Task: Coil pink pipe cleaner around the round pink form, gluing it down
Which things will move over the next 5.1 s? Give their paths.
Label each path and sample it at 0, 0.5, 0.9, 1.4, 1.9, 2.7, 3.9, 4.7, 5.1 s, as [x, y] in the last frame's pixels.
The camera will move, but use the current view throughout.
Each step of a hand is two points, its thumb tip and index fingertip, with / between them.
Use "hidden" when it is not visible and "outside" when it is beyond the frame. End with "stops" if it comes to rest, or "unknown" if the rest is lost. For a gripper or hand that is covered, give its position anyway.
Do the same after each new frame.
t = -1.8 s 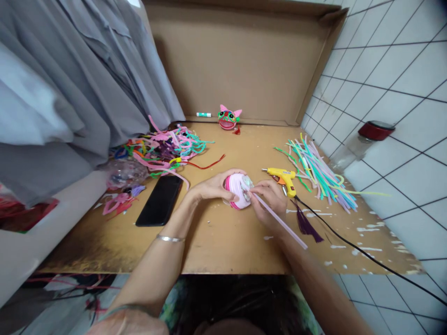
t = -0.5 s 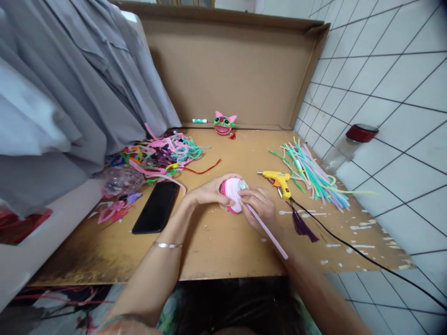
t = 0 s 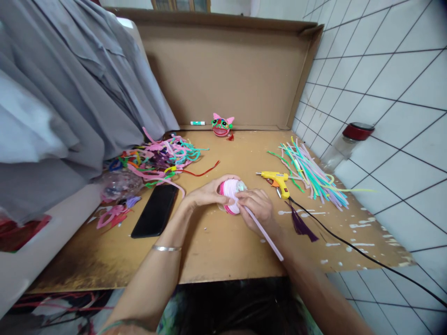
pink pipe cleaner: [260, 227] [258, 231] [258, 231] [257, 233] [257, 234] [259, 232] [243, 237] [243, 239] [244, 241]
left hand: [234, 203]/[239, 181] [236, 179]/[241, 184] [239, 179]/[241, 183] [239, 182]/[240, 183] stops
right hand: [241, 203]/[238, 208] [241, 203]/[237, 209] [242, 204]/[237, 208] [241, 204]/[236, 209] [241, 204]/[237, 210] [241, 204]/[237, 209] [251, 191]/[241, 185] [247, 190]/[241, 185] [250, 198]/[245, 187]

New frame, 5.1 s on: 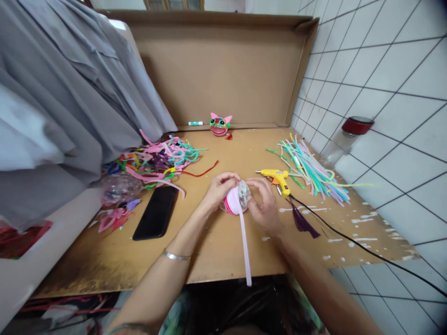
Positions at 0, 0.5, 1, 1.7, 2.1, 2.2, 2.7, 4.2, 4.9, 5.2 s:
pink pipe cleaner: [244, 240] [261, 233] [262, 227] [263, 227] [263, 227] [262, 227] [261, 229] [259, 215] [254, 211] [215, 204]
yellow hot glue gun: [277, 177] [277, 177] [277, 177] [277, 177] [277, 177] [277, 177] [277, 177] [274, 175] [275, 168] [269, 169]
left hand: [237, 184]/[239, 183] [236, 183]/[238, 182] [233, 183]/[238, 183] [236, 186]/[238, 182] [235, 188]/[238, 182] [236, 189]/[238, 183] [235, 188]/[238, 182] [234, 182]/[235, 180] [232, 180]/[231, 178] [227, 180]/[227, 178]
right hand: [249, 197]/[244, 186] [241, 204]/[235, 205] [244, 203]/[238, 205] [243, 203]/[238, 204] [243, 203]/[237, 204] [243, 203]/[238, 204] [243, 203]/[237, 203] [271, 177]/[284, 176] [273, 174]/[287, 165] [267, 177]/[284, 169]

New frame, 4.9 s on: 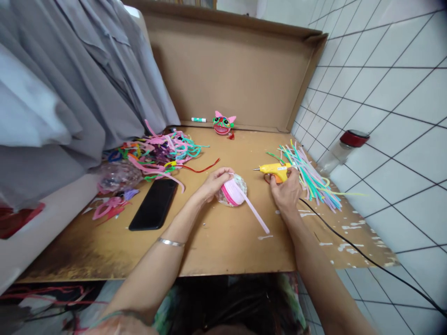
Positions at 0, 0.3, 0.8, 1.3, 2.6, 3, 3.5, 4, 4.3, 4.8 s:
round pink form: [233, 191] [232, 190] [232, 193] [232, 196] [232, 197] stops
pink pipe cleaner: [252, 209] [215, 200] [208, 209] [209, 219] [206, 224] [206, 228] [206, 230] [208, 231] stops
yellow hot glue gun: [275, 170] [271, 171] [265, 174] [260, 176] [259, 178] stops
left hand: [234, 178]/[233, 176] [229, 178]/[229, 176] [229, 179]/[229, 178] [230, 184]/[232, 181] [232, 185]/[233, 182] stops
right hand: [273, 176]/[287, 169] [268, 179]/[285, 172] [262, 182]/[276, 179] [259, 184]/[271, 182] [259, 185]/[268, 184] [260, 186]/[269, 183] stops

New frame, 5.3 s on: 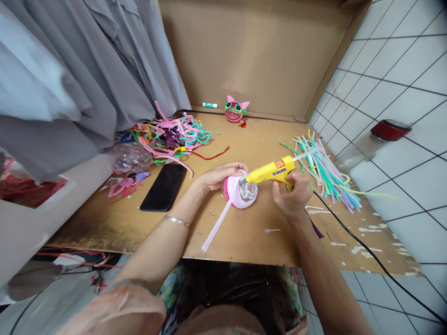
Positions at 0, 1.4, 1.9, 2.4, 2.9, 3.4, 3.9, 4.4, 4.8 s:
pink pipe cleaner: [218, 223] [219, 223] [224, 219] [227, 222] [229, 222] [266, 221] [265, 221] [262, 222] [260, 223]
yellow hot glue gun: [273, 171] [277, 170] [304, 162] [285, 168] [289, 171] stops
right hand: [277, 180]/[284, 178] [279, 179]/[289, 177] [297, 168]/[312, 170] [286, 171]/[293, 169] [243, 196]/[245, 185] [253, 194]/[248, 193] [252, 194]/[249, 195] stops

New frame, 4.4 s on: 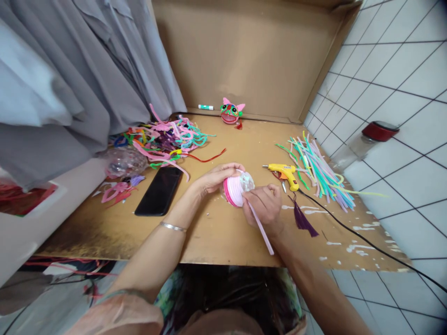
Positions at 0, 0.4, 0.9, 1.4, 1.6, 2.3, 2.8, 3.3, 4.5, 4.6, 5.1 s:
pink pipe cleaner: [259, 223] [256, 225] [254, 226] [253, 226] [251, 226] [251, 227] [252, 227] [253, 225] [252, 218] stops
right hand: [247, 197]/[244, 198] [246, 198]/[243, 199] [244, 198]/[241, 197] [244, 200]/[239, 200] [244, 201]/[238, 201] [243, 201]/[239, 200] [243, 201]/[238, 199] [245, 199]/[241, 197] [246, 193]/[244, 189] stops

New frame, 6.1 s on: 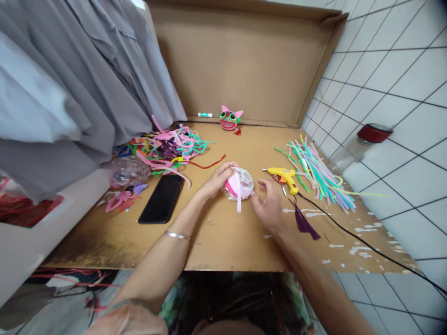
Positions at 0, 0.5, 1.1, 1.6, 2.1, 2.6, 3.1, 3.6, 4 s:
pink pipe cleaner: [239, 198] [245, 200] [265, 199] [264, 201] [250, 206] [243, 207] [255, 213] [264, 208] [260, 217]
left hand: [236, 172]/[237, 170] [240, 173]/[240, 172] [240, 174]/[241, 173] [240, 175]/[240, 173] [239, 176]/[241, 173] [241, 176]/[242, 173] [244, 179]/[246, 176] stops
right hand: [254, 192]/[256, 182] [252, 195]/[253, 184] [257, 194]/[249, 191] [254, 195]/[247, 194] [257, 191]/[250, 188] [250, 193]/[253, 202] [248, 197]/[249, 196] stops

